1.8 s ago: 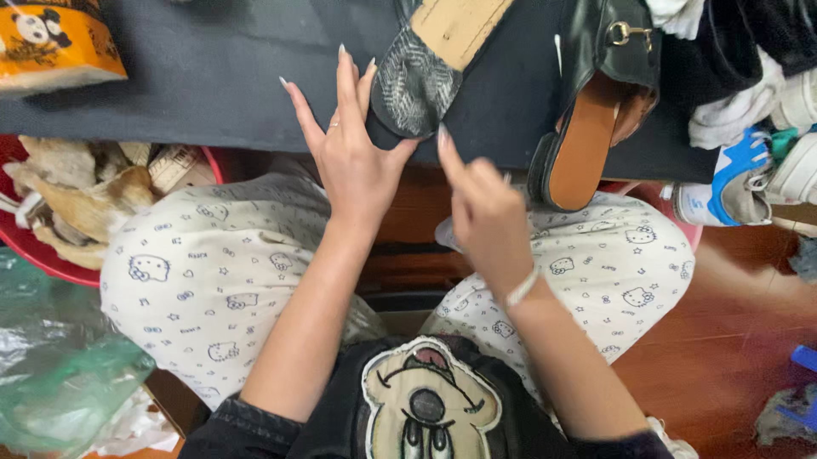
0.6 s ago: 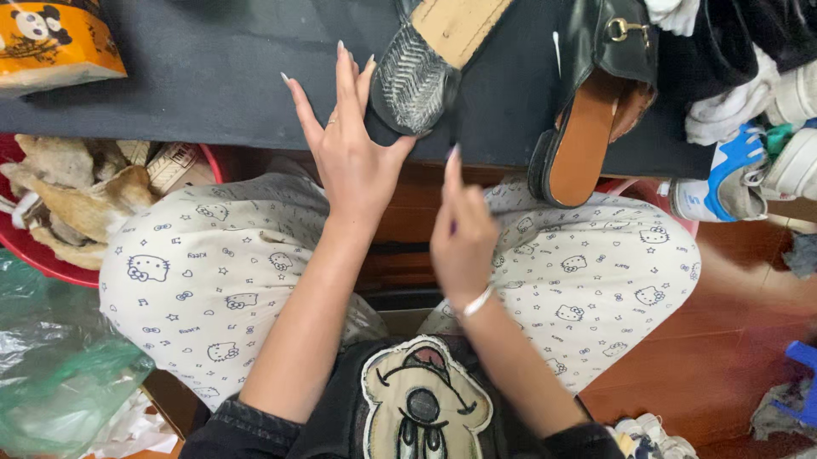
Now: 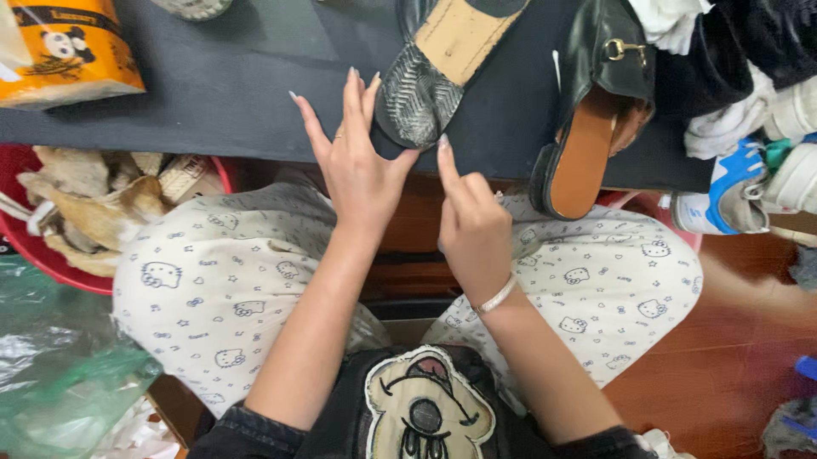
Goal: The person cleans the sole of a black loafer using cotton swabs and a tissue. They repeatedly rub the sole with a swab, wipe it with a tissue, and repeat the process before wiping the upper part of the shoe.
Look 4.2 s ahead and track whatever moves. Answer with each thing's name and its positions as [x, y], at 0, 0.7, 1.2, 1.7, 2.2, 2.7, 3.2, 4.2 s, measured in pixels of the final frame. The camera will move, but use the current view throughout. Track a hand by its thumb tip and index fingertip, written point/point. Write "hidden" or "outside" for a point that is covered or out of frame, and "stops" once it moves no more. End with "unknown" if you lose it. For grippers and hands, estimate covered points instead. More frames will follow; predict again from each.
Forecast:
black loafer with tan and black sole: [461, 36] [457, 38] [456, 32] [453, 39] [460, 34] [451, 38] [456, 35] [491, 46]
purple and black toothbrush: [442, 133] [406, 149] [453, 168] [440, 120] [440, 138] [438, 109] [447, 163] [564, 100]
left hand: [426, 142]/[348, 66] [409, 139]/[347, 69] [419, 141]/[350, 60] [420, 142]/[354, 68] [420, 141]/[344, 63] [416, 144]/[341, 65] [423, 143]/[339, 63] [402, 150]/[335, 45]
right hand: [458, 208]/[447, 161] [445, 215]/[421, 171] [471, 209]/[444, 161] [466, 180]/[450, 133] [460, 183]/[435, 126] [459, 173]/[436, 127] [471, 201]/[450, 147] [539, 164]/[548, 114]

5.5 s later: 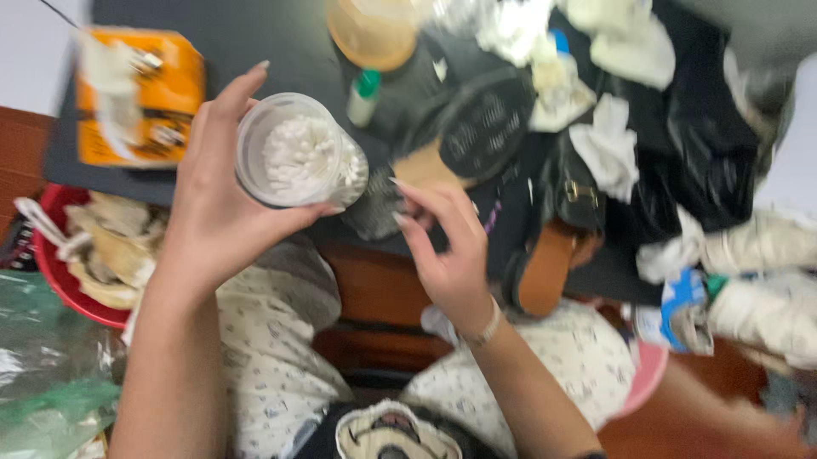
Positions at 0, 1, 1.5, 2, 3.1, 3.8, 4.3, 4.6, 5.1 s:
black loafer with tan and black sole: [434, 163] [434, 163] [434, 163] [434, 163] [398, 168] [388, 168] [394, 173] [402, 173] [408, 172]
clear plastic tub of cotton swabs: [299, 153] [308, 226] [225, 137] stops
white cotton swab: hidden [426, 214] [471, 200] [463, 190] [453, 189] [417, 167] [426, 177] [436, 173] [445, 183]
left hand: [326, 211]/[256, 74] [313, 274]/[287, 129] [262, 187]/[189, 101] [337, 249]/[248, 160] [362, 231]/[306, 168] [364, 239]/[316, 170] [372, 258]/[343, 200] [370, 263]/[364, 216] [365, 246]/[377, 226]
right hand: [406, 225]/[407, 192] [456, 195]/[461, 200] [476, 200]/[484, 197] [473, 196]/[467, 187] [458, 189]/[455, 189] [417, 173]/[419, 175] [428, 186]/[429, 184] [439, 182]/[441, 179] [445, 184]/[448, 184]

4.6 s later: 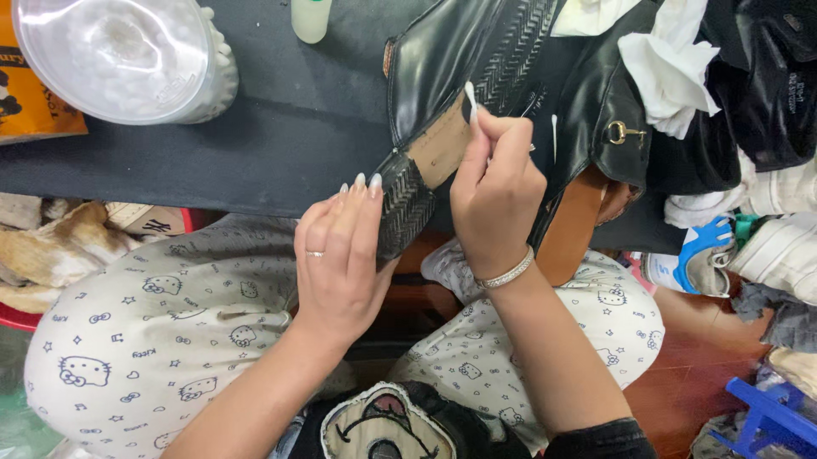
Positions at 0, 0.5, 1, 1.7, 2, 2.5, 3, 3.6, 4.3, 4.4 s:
black loafer with tan and black sole: [439, 128] [449, 129] [452, 124] [439, 130] [440, 112] [437, 94] [435, 109] [443, 101] [441, 89] [441, 88]
white cotton swab: [475, 111] [490, 129] [544, 62] [467, 160] [465, 193] [453, 179] [435, 205] [425, 192] [422, 154] [416, 155]
left hand: [381, 241]/[375, 190] [374, 223]/[395, 203] [378, 229]/[405, 211] [372, 235]/[345, 175] [368, 213]/[308, 131] [375, 205]/[283, 127] [386, 193]/[305, 110] [390, 181]/[323, 108] [382, 181]/[311, 102] [383, 177]/[309, 102]
right hand: [479, 126]/[482, 121] [490, 130]/[495, 130] [543, 49]/[548, 55] [466, 162]/[468, 160] [465, 188]/[468, 187] [455, 186]/[451, 180] [440, 199]/[440, 191] [426, 202]/[432, 195] [426, 156]/[427, 149] [423, 155]/[423, 151]

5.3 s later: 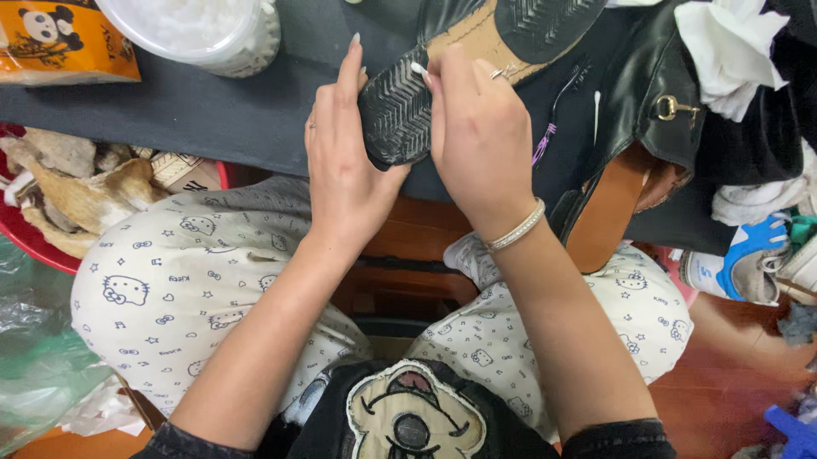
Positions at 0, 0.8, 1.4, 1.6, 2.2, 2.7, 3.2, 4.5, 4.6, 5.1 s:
black loafer with tan and black sole: [475, 41] [474, 56] [477, 50] [479, 55] [482, 53] [477, 55] [484, 30] [485, 55] stops
white cotton swab: [429, 78] [469, 154] [455, 154] [453, 151] [448, 116] [442, 99] [423, 54] [461, 159] [460, 159] [457, 137]
left hand: [410, 143]/[347, 51] [405, 159]/[348, 50] [412, 160]/[366, 49] [414, 160]/[368, 48] [409, 159]/[371, 74] [407, 159]/[373, 78] stops
right hand: [429, 77]/[437, 74] [468, 151]/[475, 149] [453, 160]/[462, 157] [452, 157]/[459, 153] [454, 120]/[458, 117] [449, 101]/[452, 101] [432, 54]/[438, 49] [467, 164]/[470, 160] [465, 165]/[466, 161] [462, 146]/[463, 139]

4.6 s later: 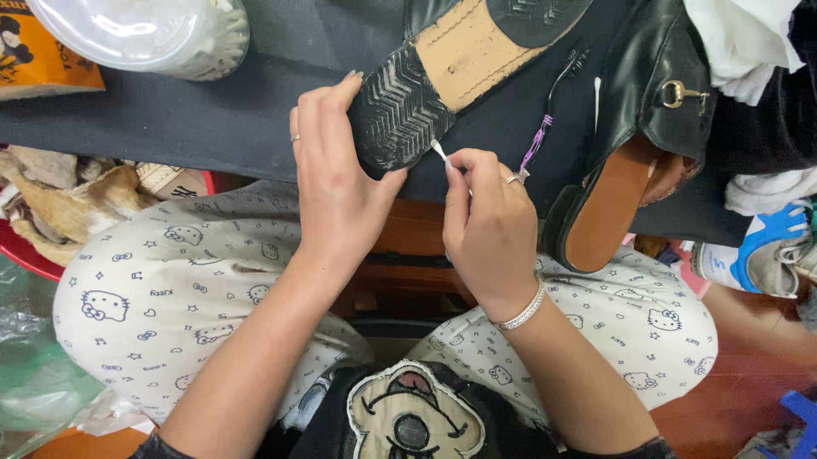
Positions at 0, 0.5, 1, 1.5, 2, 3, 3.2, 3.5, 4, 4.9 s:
black loafer with tan and black sole: [471, 51] [471, 48] [468, 48] [464, 40] [471, 19] [468, 52] [465, 52] [464, 48] [461, 45] [465, 55]
white cotton swab: [449, 163] [446, 140] [429, 120] [407, 95] [402, 51] [457, 132] [447, 127] [429, 114] [454, 107] [443, 166]
right hand: [455, 169]/[456, 165] [452, 150]/[452, 142] [437, 125]/[435, 122] [418, 99]/[419, 98] [416, 59]/[418, 61] [459, 134]/[464, 137] [452, 126]/[456, 129] [435, 115]/[442, 119] [457, 99]/[460, 105] [445, 168]/[448, 167]

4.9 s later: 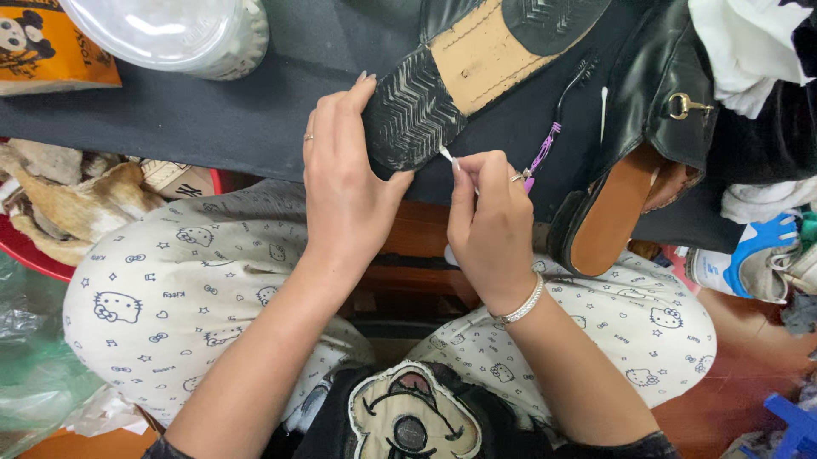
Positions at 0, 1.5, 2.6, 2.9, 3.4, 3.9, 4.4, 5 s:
white cotton swab: [457, 166] [440, 112] [443, 129] [436, 112] [430, 107] [416, 100] [439, 95] [457, 165]
left hand: [408, 164]/[371, 72] [406, 168]/[367, 79] [407, 168]/[372, 79] [406, 169]/[373, 78] [404, 170]/[367, 79] [407, 166]/[346, 60] [409, 161]/[340, 55] [414, 160]/[337, 57]
right hand: [458, 168]/[462, 167] [452, 115]/[453, 115] [452, 134]/[454, 137] [448, 115]/[450, 118] [441, 112]/[446, 116] [431, 108]/[433, 111] [448, 97]/[451, 100] [461, 165]/[466, 167]

